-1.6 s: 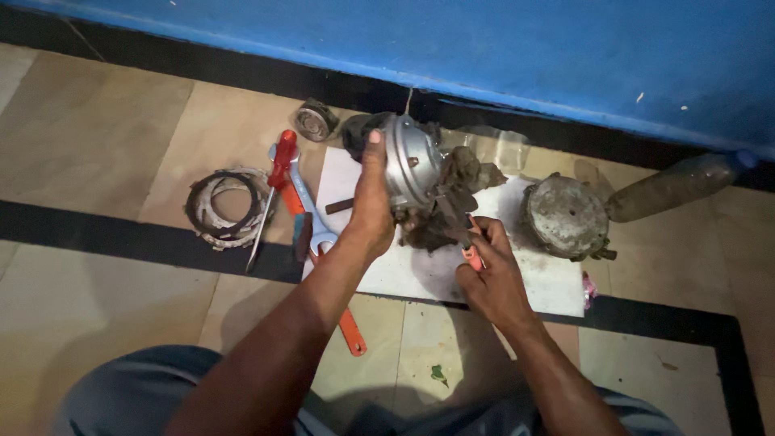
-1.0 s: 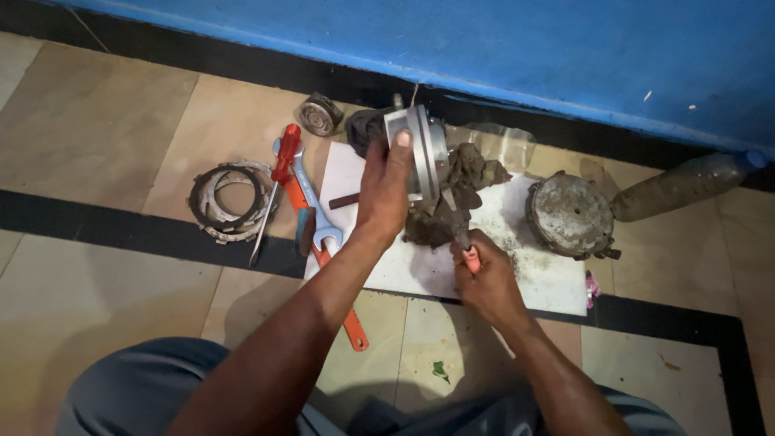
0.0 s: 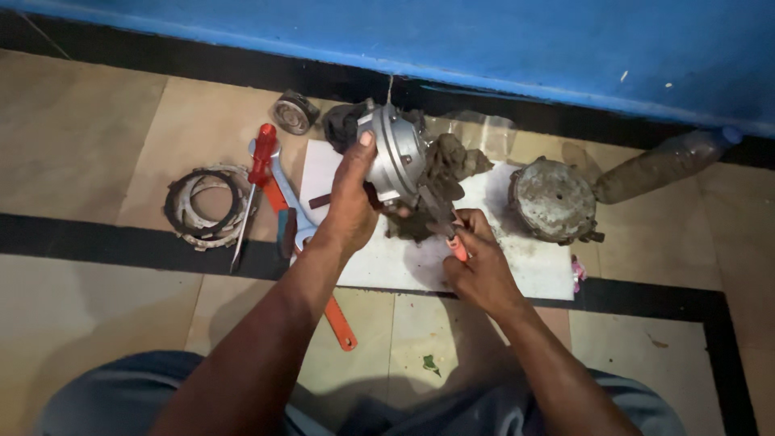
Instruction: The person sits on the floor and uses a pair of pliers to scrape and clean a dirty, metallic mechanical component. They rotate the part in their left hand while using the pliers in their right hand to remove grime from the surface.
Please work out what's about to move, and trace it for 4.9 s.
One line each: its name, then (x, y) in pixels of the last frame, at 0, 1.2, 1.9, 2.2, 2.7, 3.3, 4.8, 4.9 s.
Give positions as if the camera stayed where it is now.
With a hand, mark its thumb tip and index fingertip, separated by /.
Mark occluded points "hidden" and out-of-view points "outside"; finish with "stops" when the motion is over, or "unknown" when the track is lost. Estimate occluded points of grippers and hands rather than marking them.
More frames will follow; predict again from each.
round silver metal housing: (394, 155) (390, 160) (380, 150) (393, 158) (395, 162) (394, 158) (383, 146) (368, 153)
left hand: (362, 140)/(398, 142) (348, 130)/(397, 144) (340, 129)/(370, 124) (354, 132)/(385, 130) (360, 129)/(404, 151) (356, 126)/(390, 128) (392, 151)/(341, 128) (348, 130)/(343, 130)
right hand: (455, 262)/(431, 225) (454, 251)/(445, 227) (455, 265)/(441, 245) (452, 253)/(437, 227) (454, 262)/(438, 247) (456, 260)/(432, 234) (457, 283)/(435, 251) (453, 274)/(435, 237)

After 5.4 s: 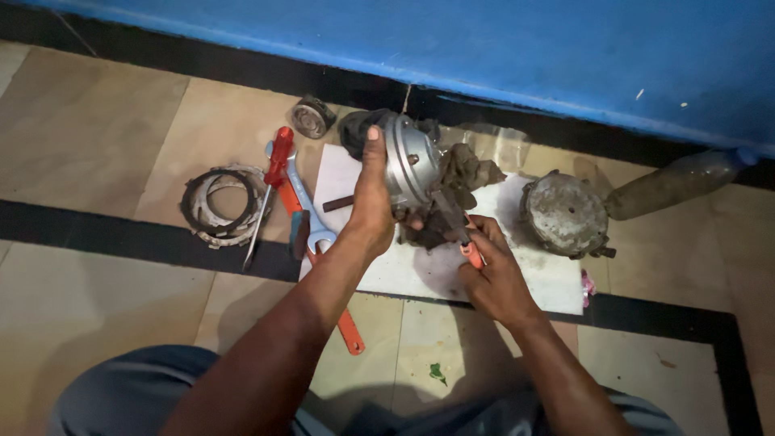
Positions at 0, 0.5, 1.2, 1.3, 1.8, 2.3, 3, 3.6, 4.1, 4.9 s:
round silver metal housing: (409, 162) (412, 165) (411, 161) (409, 158) (412, 151) (448, 176) (412, 167) (413, 173) (415, 174) (396, 173)
pliers with orange-pink handles: (461, 234) (459, 235) (458, 237) (457, 238) (457, 239) (455, 253) (462, 229) (455, 234) (461, 233) (474, 213)
left hand: (370, 133)/(423, 155) (377, 134)/(424, 163) (378, 139)/(385, 137) (381, 140)/(389, 141) (419, 168)/(377, 113) (459, 223)/(443, 140) (377, 138)/(399, 145) (376, 142)/(419, 178) (387, 144)/(421, 166) (354, 144)/(405, 167)
right hand: (471, 269)/(450, 236) (469, 265)/(452, 230) (462, 265)/(457, 253) (461, 267)/(454, 253) (455, 270)/(445, 255) (443, 268)/(440, 268) (469, 267)/(447, 230) (463, 265)/(450, 241) (464, 250)/(462, 243) (468, 264)/(467, 250)

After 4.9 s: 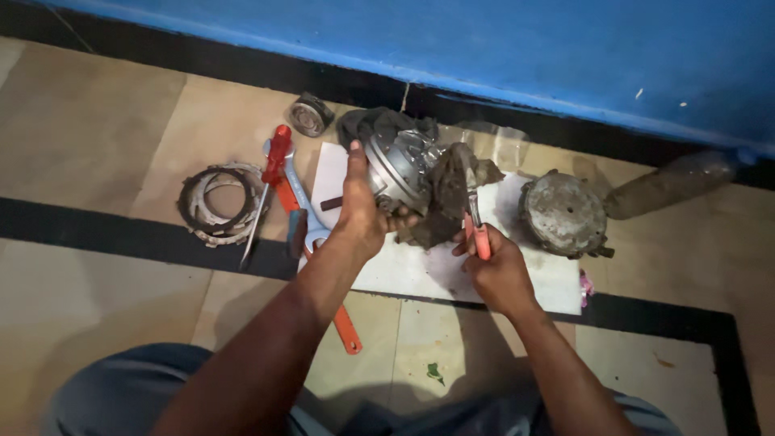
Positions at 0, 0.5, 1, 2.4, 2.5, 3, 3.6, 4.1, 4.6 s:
round silver metal housing: (396, 173) (392, 170) (400, 168) (386, 147) (388, 147) (389, 145) (410, 147) (436, 164) (404, 132)
pliers with orange-pink handles: (475, 213) (477, 213) (454, 229) (454, 228) (448, 226) (444, 227) (446, 235) (452, 234) (449, 226)
left hand: (354, 144)/(405, 167) (343, 146)/(398, 158) (366, 138)/(395, 159) (376, 134)/(349, 114) (381, 135)/(357, 109) (384, 138)/(354, 109) (426, 164)/(382, 102) (442, 197)/(427, 128) (421, 156)/(373, 103)
right hand: (468, 264)/(467, 250) (477, 261)/(461, 228) (465, 269)/(442, 231) (459, 278)/(442, 241) (458, 278)/(439, 240) (457, 278)/(436, 245) (438, 259)/(436, 270) (451, 275)/(439, 257) (452, 277)/(435, 251)

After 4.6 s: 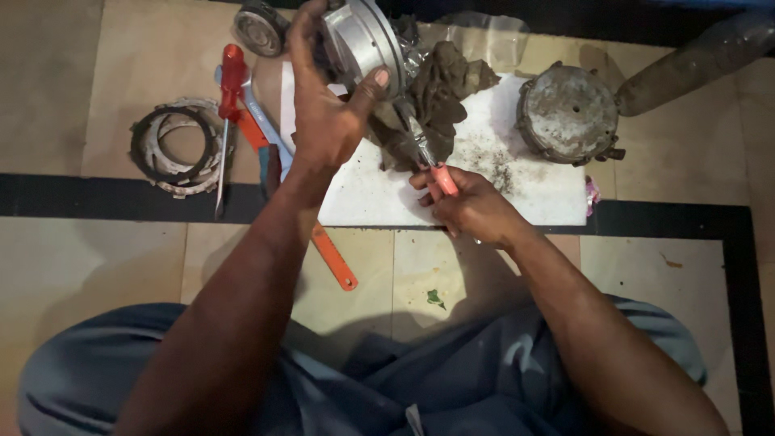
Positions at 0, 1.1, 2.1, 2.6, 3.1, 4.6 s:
round silver metal housing: (362, 46) (361, 91) (365, 92) (363, 80) (366, 74) (354, 105)
pliers with orange-pink handles: (429, 157) (429, 167) (424, 173) (428, 173) (426, 177) (477, 169)
left hand: (387, 76)/(318, 11) (309, 63)/(348, 63) (316, 64)/(331, 60) (331, 60)/(325, 40) (361, 71)/(329, 23) (365, 134)/(321, 86)
right hand: (436, 213)/(416, 187) (446, 208)/(422, 167) (439, 214)/(423, 185) (435, 212)/(424, 200) (433, 217)/(420, 209) (474, 214)/(463, 196)

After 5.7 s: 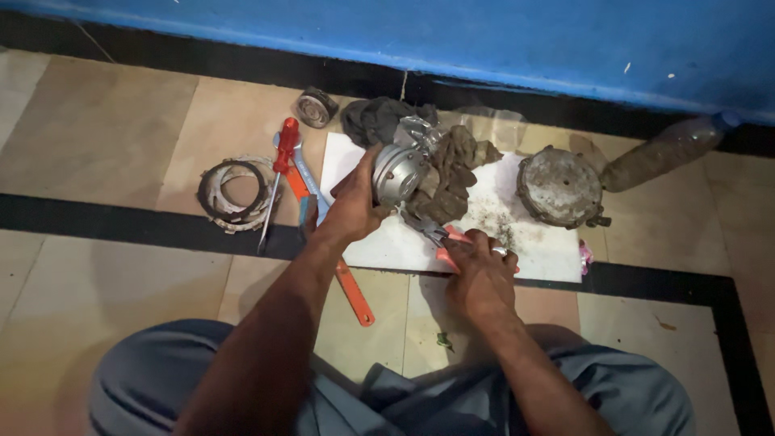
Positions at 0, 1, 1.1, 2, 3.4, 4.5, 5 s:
pliers with orange-pink handles: (444, 240) (436, 237) (436, 237) (424, 244) (451, 231) (447, 226) (429, 240)
right hand: (461, 278)/(444, 242) (447, 282)/(441, 245) (449, 279)/(441, 245) (444, 268)/(427, 258) (479, 273)/(459, 236) (473, 266)/(457, 229) (447, 272)/(422, 250)

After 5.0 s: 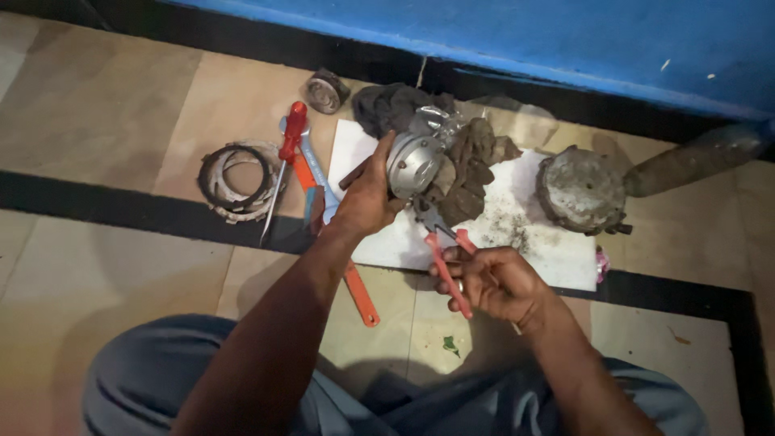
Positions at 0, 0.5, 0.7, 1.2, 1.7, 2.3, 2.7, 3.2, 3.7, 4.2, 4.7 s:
pliers with orange-pink handles: (444, 240) (466, 227) (460, 224) (453, 228) (445, 238) (462, 225) (459, 228) (448, 240) (463, 226) (455, 230) (465, 226)
right hand: (463, 274)/(436, 250) (492, 274)/(474, 231) (482, 264)/(469, 226) (469, 270)/(467, 243) (462, 288)/(445, 257) (486, 271)/(472, 230) (480, 270)/(469, 238) (466, 281)/(452, 250) (487, 270)/(471, 229) (467, 255)/(456, 230) (483, 263)/(471, 225)

